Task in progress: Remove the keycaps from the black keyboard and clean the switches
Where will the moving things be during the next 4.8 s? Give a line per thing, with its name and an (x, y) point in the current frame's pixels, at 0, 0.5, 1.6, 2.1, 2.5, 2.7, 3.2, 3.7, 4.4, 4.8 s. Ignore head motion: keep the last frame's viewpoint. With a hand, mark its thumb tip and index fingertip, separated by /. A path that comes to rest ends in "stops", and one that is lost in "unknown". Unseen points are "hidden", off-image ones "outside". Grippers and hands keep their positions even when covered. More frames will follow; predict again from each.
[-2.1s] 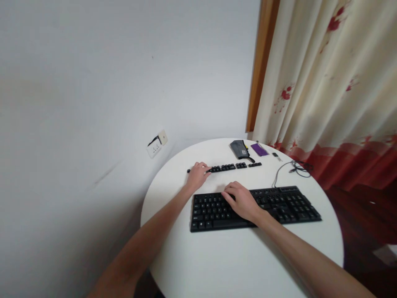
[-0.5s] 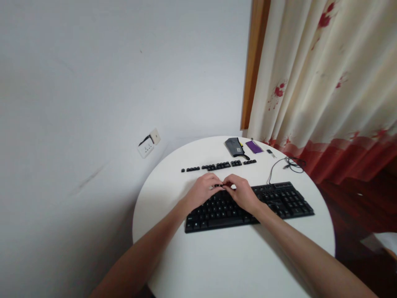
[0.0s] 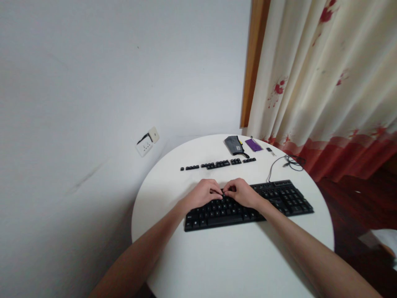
left hand: (222, 198)/(223, 197) (221, 197)/(224, 196) (222, 199)/(224, 201) (221, 206)/(225, 202) (220, 191)/(220, 194) (215, 182)/(217, 184) (210, 170)/(212, 165) (209, 173)/(213, 170) (211, 176)/(214, 173) (217, 178)/(219, 177)
right hand: (226, 194)/(223, 195) (227, 194)/(223, 198) (227, 194)/(223, 196) (226, 193)/(222, 196) (225, 194)/(224, 196) (226, 194)/(224, 189) (229, 184)/(227, 187) (230, 183)/(229, 186) (230, 184)/(227, 187) (229, 184)/(227, 184)

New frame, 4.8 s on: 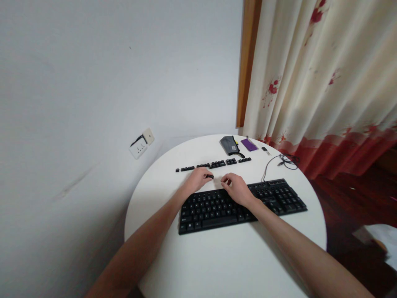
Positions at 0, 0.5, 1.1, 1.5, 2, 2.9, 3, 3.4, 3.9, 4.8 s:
black keycap: (212, 176) (224, 180) (229, 190) (227, 193) hidden hidden hidden hidden hidden hidden
left hand: (212, 179)/(215, 178) (223, 184)/(223, 178) (225, 194)/(227, 196) (225, 194)/(227, 195) (227, 197)/(227, 199) (210, 170)/(211, 165) (211, 170)/(211, 166) (210, 173)/(212, 175) (234, 191)/(235, 191) (235, 194)/(236, 196)
right hand: (224, 184)/(222, 184) (226, 183)/(222, 179) (230, 191)/(231, 191) (229, 195)/(228, 195) (228, 194)/(228, 195) (218, 173)/(215, 165) (217, 172)/(213, 165) (218, 173)/(217, 174) (239, 185)/(238, 186) (240, 192)/(239, 195)

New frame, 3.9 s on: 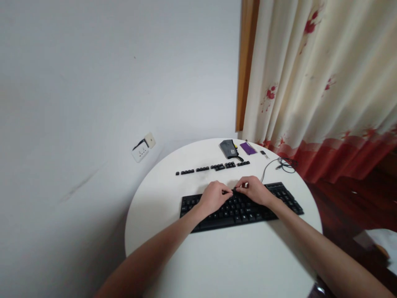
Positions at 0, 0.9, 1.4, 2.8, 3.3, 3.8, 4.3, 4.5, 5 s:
left hand: (232, 194)/(234, 194) (233, 197)/(234, 199) (232, 193)/(231, 198) (240, 193)/(242, 194) stops
right hand: (237, 189)/(236, 189) (238, 195)/(237, 197) (237, 195)/(240, 200) (248, 186)/(246, 188) (248, 193)/(247, 195) (249, 193)/(247, 197) (249, 194)/(247, 197) (249, 195)/(247, 198) (251, 194)/(247, 194)

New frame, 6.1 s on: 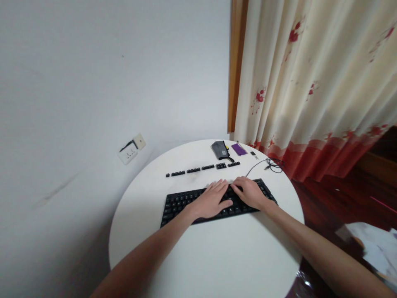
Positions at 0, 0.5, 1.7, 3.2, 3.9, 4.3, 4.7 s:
black keycap: hidden hidden hidden (233, 172) (243, 172) (250, 173) (253, 174)
black keycap: hidden hidden hidden hidden (229, 164) (224, 166) (233, 172)
left hand: (231, 201)/(229, 183) (217, 172)/(219, 167) (237, 188)/(239, 192) (223, 168)/(224, 169) (229, 166)/(230, 164) (222, 164)/(225, 163) (232, 172)/(235, 168)
right hand: (232, 185)/(231, 188) (223, 171)/(222, 168) (243, 187)/(241, 189) (235, 173)/(233, 174) (244, 172)/(242, 173) (252, 172)/(249, 174) (256, 175)/(254, 176)

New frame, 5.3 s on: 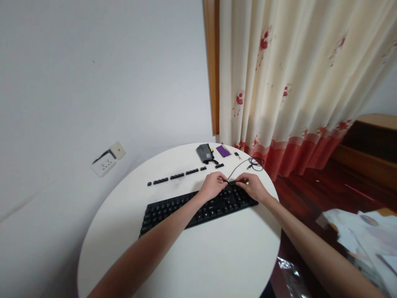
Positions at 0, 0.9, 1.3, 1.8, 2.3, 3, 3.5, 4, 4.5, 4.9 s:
left hand: (227, 184)/(228, 181) (228, 187)/(231, 187) (229, 188)/(233, 191) (229, 187)/(230, 188) (219, 167)/(220, 167) (237, 183)/(241, 182) (237, 186)/(239, 190) stops
right hand: (237, 183)/(236, 183) (235, 186)/(233, 188) (234, 186)/(233, 189) (234, 186)/(234, 189) (223, 167)/(220, 164) (242, 179)/(240, 178) (242, 185)/(239, 185) stops

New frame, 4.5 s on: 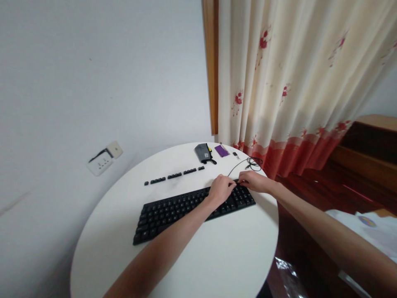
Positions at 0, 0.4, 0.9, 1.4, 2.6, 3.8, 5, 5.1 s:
left hand: (235, 184)/(238, 188) (235, 183)/(237, 187) (236, 184)/(237, 189) (237, 187)/(237, 191) (163, 177)/(170, 178) (127, 178)/(135, 178) (130, 179)/(138, 180) (131, 180)/(139, 181)
right hand: (242, 184)/(240, 187) (242, 184)/(239, 187) (242, 184)/(239, 188) (243, 185)/(242, 190) (242, 183)/(241, 185) (205, 163)/(208, 162) (209, 169)/(211, 168) (209, 169)/(211, 168)

